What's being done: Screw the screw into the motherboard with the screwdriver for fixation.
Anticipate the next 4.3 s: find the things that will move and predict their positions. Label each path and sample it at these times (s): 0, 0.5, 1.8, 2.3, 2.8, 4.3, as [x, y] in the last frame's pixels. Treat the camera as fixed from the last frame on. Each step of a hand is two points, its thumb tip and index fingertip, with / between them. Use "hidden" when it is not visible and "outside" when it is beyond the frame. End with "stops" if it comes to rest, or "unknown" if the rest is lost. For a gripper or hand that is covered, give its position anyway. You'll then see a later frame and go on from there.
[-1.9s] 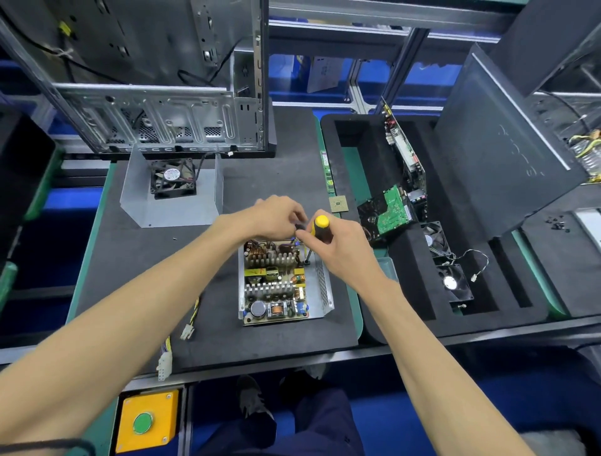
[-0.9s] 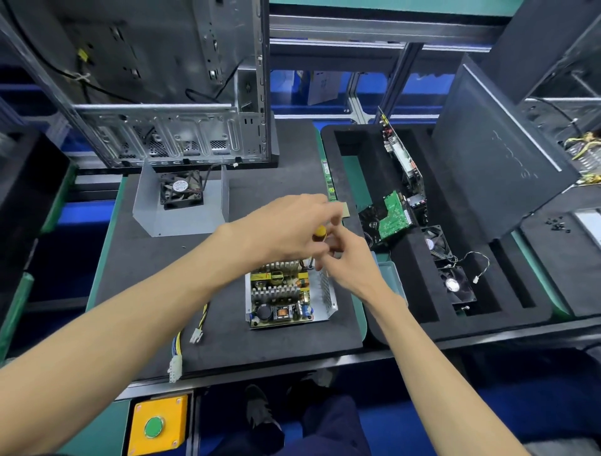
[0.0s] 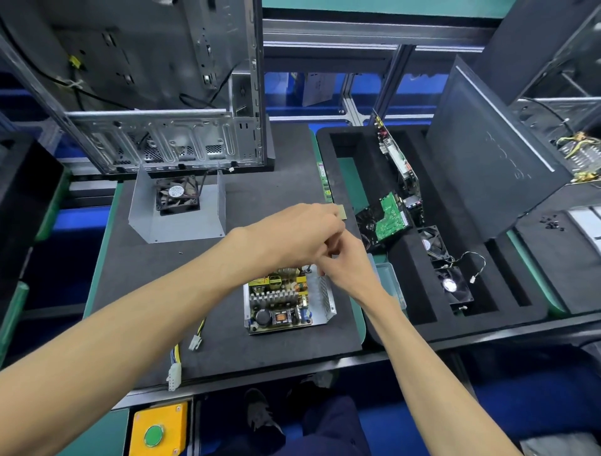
yellow and black screwdriver: [321, 236] [323, 234] [322, 239] [328, 237] [336, 243] [334, 243]
left hand: [320, 241]/[323, 244] [335, 235]/[322, 224] [336, 242]/[322, 230] [314, 203]/[318, 209] [313, 253]/[307, 242] [314, 247]/[307, 244]
right hand: [312, 253]/[319, 247] [311, 249]/[315, 245] [314, 251]/[320, 252] [325, 232]/[330, 243] [319, 242]/[324, 244] [325, 245]/[321, 246]

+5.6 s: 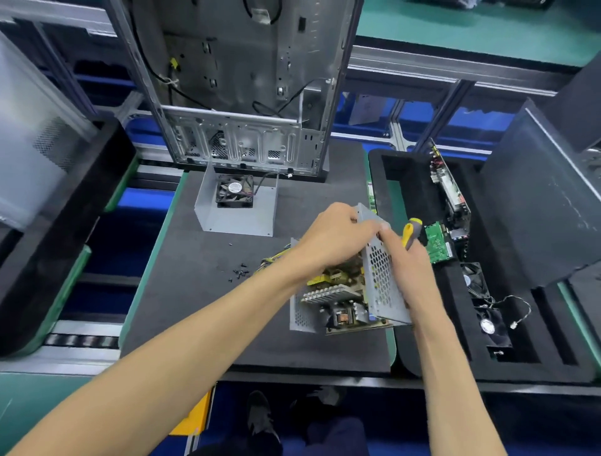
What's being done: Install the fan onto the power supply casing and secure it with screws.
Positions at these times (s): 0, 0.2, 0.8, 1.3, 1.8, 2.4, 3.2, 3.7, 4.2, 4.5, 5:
yellow and black screwdriver: [408, 238] [410, 234] [386, 236] [387, 229] [380, 229] [380, 206] [387, 208] stops
open metal power supply with cables: [350, 277] [356, 275] [338, 273] [343, 275] [336, 276] [332, 278] [338, 277] stops
left hand: [378, 223]/[364, 240] [367, 228]/[366, 237] [345, 231]/[353, 236] [349, 231]/[357, 235] [343, 235]/[349, 239] [330, 224]/[343, 235] [228, 275]/[228, 270] [222, 280]/[232, 274] [232, 278]/[233, 278] [229, 280]/[234, 281] [297, 230]/[296, 224]
right hand: [380, 224]/[389, 254] [379, 224]/[396, 245] [363, 220]/[375, 230] [363, 220]/[369, 231] [360, 222]/[368, 239] [407, 182]/[366, 205] [411, 185]/[379, 210] [412, 187]/[379, 211] [409, 187]/[379, 209] stops

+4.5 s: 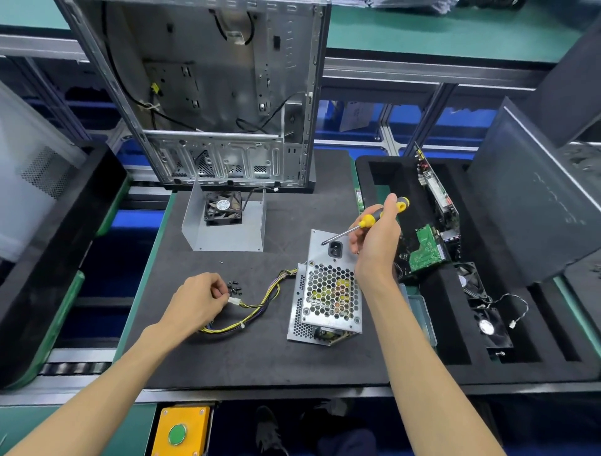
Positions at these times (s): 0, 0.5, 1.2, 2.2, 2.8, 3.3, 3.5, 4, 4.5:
yellow and black screwdriver: [370, 220] [369, 219] [372, 220] [375, 218] [391, 223] [374, 203] [367, 206] [359, 200] [349, 199]
small black screw: hidden hidden [324, 233] [335, 222] [335, 239] stops
left hand: [221, 298]/[225, 299] [282, 245]/[280, 239] [321, 236]/[323, 229] [331, 222]/[331, 213] [335, 263]/[338, 255] stops
right hand: [391, 195]/[362, 219] [389, 194]/[363, 220] [392, 199]/[365, 219] [395, 202]/[368, 217] [418, 200]/[383, 216] [389, 171]/[362, 203] [375, 175]/[355, 210] [355, 174]/[345, 201] [367, 167]/[342, 157]

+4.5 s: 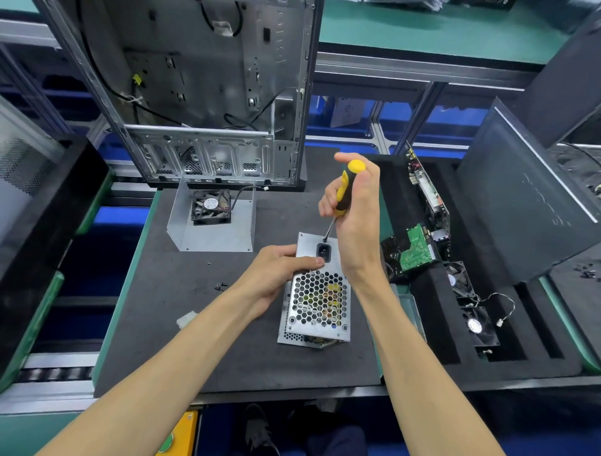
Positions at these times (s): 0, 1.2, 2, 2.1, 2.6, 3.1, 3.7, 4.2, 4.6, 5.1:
yellow and black screwdriver: [342, 201] [347, 204] [337, 200] [337, 200] [340, 204] [341, 199] [340, 201] [346, 201] [350, 206] [332, 226]
left hand: [323, 264]/[327, 258] [322, 264]/[325, 260] [321, 264]/[324, 259] [321, 264]/[324, 259] [321, 264]/[325, 259] [322, 264]/[326, 260] [323, 264]/[326, 259] [326, 261]/[329, 257] [315, 253]/[321, 254] [220, 297]/[229, 295]
right hand: [360, 168]/[335, 157] [350, 166]/[346, 154] [351, 165]/[329, 153] [341, 167]/[335, 164] [335, 166]/[348, 169] [355, 160]/[331, 154] [344, 159]/[314, 174] [348, 159]/[343, 181] [379, 171]/[344, 190] [355, 184]/[330, 219]

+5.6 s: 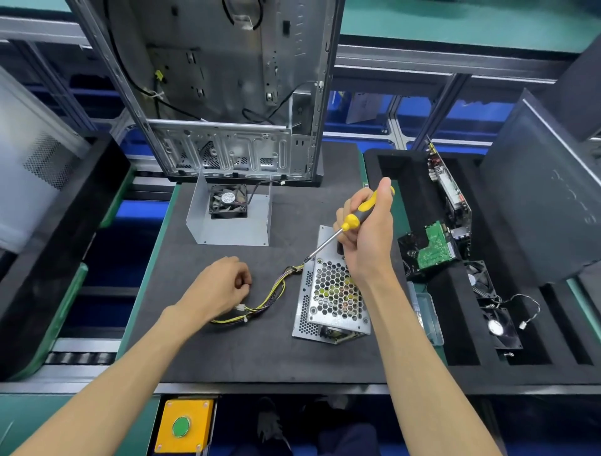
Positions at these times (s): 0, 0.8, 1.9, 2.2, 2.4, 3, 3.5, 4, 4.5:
yellow and black screwdriver: [353, 220] [371, 214] [375, 210] [376, 211] [379, 212] [419, 208] [400, 215] [389, 215] [368, 210]
small black screw: hidden [313, 224] [319, 214] [317, 215] [319, 214] [352, 236] [354, 254] [350, 254] [347, 257]
left hand: [242, 286]/[246, 287] [308, 233]/[311, 225] [311, 217]/[318, 210] [310, 207]/[317, 201] [319, 237]/[310, 243] [338, 277]/[347, 270] stops
right hand: [380, 178]/[355, 213] [413, 188]/[376, 208] [411, 187]/[377, 206] [413, 188]/[380, 206] [419, 191]/[385, 208] [458, 168]/[431, 190] [446, 166]/[403, 200] [423, 167]/[387, 207] [383, 170]/[353, 178]

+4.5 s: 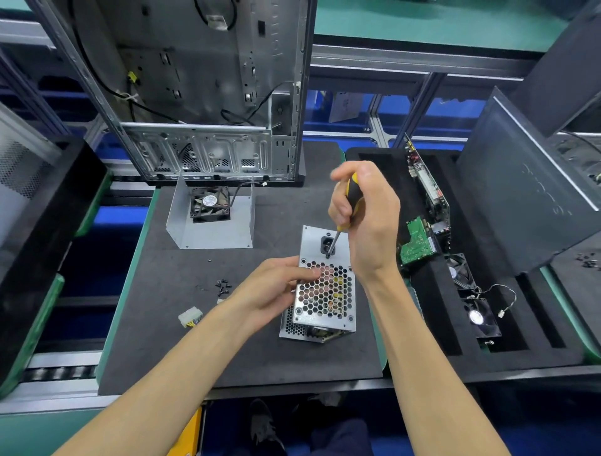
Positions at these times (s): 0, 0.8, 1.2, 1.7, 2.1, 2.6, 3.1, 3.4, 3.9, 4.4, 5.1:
yellow and black screwdriver: [347, 209] [340, 212] [337, 214] [339, 221] [342, 227] [345, 230] [333, 224] [336, 224] [334, 223] [343, 229] [330, 223]
small black screw: [328, 257] [327, 259] [327, 260] [329, 262] [328, 267] stops
right hand: [359, 169]/[330, 178] [347, 171]/[327, 163] [347, 175]/[320, 164] [330, 188]/[342, 187] [336, 191]/[345, 194] [349, 191]/[335, 181] [343, 189]/[319, 178] [345, 191]/[322, 172] [347, 185]/[318, 181] [336, 182]/[330, 224] [318, 189]/[304, 187]

